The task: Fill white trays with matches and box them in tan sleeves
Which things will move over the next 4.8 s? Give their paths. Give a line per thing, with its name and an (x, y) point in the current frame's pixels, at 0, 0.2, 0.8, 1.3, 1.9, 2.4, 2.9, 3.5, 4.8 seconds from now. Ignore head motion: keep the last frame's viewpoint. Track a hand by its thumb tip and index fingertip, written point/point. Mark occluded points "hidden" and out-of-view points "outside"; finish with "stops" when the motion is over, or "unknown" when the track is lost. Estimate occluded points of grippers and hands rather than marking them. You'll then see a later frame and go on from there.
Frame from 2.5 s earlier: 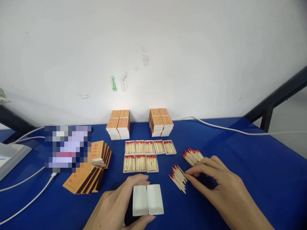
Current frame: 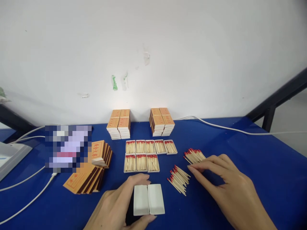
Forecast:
right hand: (191, 166)/(190, 169) (194, 163)/(193, 165) (187, 170)/(188, 174) (194, 163)/(192, 163) (185, 172)/(188, 177) (186, 171)/(189, 177) (189, 166)/(190, 171) (196, 162)/(194, 162) (194, 164)/(193, 166)

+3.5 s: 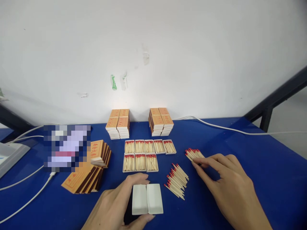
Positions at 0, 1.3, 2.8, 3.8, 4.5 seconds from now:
right hand: (195, 162)/(193, 161) (193, 164)/(191, 165) (197, 160)/(192, 156) (186, 166)/(188, 171) (172, 189)/(178, 161)

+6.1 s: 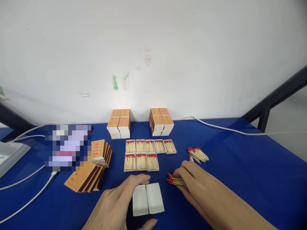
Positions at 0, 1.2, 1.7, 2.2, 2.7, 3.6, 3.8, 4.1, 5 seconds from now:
white matchbox tray: (155, 198) (156, 205) (156, 202) (156, 203) (156, 203) (152, 205) (155, 203) (154, 203) (153, 205)
white matchbox tray: (140, 200) (135, 207) (135, 210) (135, 213) (135, 213) (134, 212) (134, 213) (133, 212) (131, 211)
bunch of red-tipped matches: (177, 180) (176, 180) (176, 179) (177, 178) (177, 178) (152, 204) (157, 202) (155, 204) (153, 205)
left hand: (145, 213)/(148, 180) (149, 210)/(156, 203) (147, 209)/(155, 199) (147, 215)/(148, 201) (145, 215)/(148, 199) (143, 210)/(146, 194) (146, 210)/(149, 197) (152, 212)/(156, 199) (154, 211)/(151, 193)
right hand: (193, 190)/(182, 190) (180, 173)/(177, 180) unknown

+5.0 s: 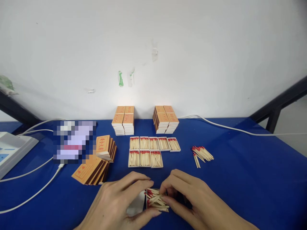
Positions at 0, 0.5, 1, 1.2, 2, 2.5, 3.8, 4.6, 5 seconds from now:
white matchbox tray: (136, 204) (135, 204) (136, 203) (139, 205) (136, 218) stops
small pinch of matches: hidden (182, 178) (177, 183) (156, 194) hidden hidden hidden hidden hidden
left hand: (158, 205)/(155, 188) (155, 205)/(155, 194) (151, 209)/(159, 184) (149, 202)/(157, 184) (152, 198)/(156, 195) (155, 209)/(157, 185) (152, 203)/(162, 192) (154, 200)/(162, 194) (155, 202)/(163, 194)
right hand: (164, 194)/(161, 201) (182, 181)/(178, 174) (186, 182)/(178, 185) (171, 192)/(166, 199) (164, 202)/(164, 203) (165, 195)/(165, 194) (160, 212)/(159, 190) (160, 189)/(162, 197) (160, 189)/(161, 191)

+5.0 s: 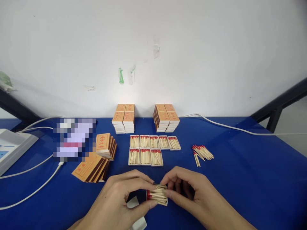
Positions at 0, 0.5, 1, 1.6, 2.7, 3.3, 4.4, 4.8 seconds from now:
white matchbox tray: (157, 195) (157, 195) (158, 194) (157, 195) (167, 189) (166, 188) (170, 190) (173, 163)
bunch of red-tipped matches: (157, 195) (157, 195) (158, 194) (157, 195) (167, 189) (166, 188) (170, 190) (173, 163)
left hand: (155, 200)/(163, 192) (153, 200)/(160, 191) (154, 199)/(159, 187) (153, 196)/(154, 177) (143, 179)/(145, 173) (143, 180)/(149, 172) (143, 183)/(146, 183) (143, 186)/(148, 186)
right hand: (160, 188)/(161, 189) (157, 183)/(163, 188) (160, 185)/(161, 186) (165, 202)/(160, 191) (170, 195)/(160, 182) (169, 196)/(157, 179) (176, 200)/(164, 181) (179, 170)/(170, 153)

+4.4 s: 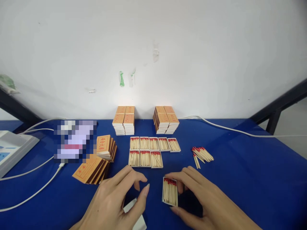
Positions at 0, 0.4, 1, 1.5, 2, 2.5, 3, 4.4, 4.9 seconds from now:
white matchbox tray: (170, 192) (173, 164) (167, 160) stops
white matchbox tray: (135, 216) (135, 216) (135, 216) (135, 216) (135, 216) (135, 216) (139, 219) (144, 213) (143, 213)
bunch of red-tipped matches: (170, 192) (173, 164) (167, 159) stops
bunch of red-tipped matches: (203, 155) (203, 155) (203, 155) (203, 155) (198, 158) stops
small pinch of matches: hidden hidden hidden hidden hidden hidden (187, 168) (181, 183) (179, 188)
left hand: (142, 185)/(146, 185) (143, 188)/(148, 188) (147, 188)/(149, 198) (144, 190)/(147, 201) (145, 187)/(147, 198) (162, 223)/(155, 197) (148, 205)/(151, 205) (154, 219)/(159, 203) (152, 220)/(158, 204)
right hand: (176, 203)/(164, 183) (179, 172)/(170, 155) (174, 166)/(169, 142) (196, 158)/(208, 141) (194, 157)/(190, 153) (198, 166)/(195, 163) (196, 170)/(192, 174) (188, 185)/(187, 189) (198, 176)/(194, 174)

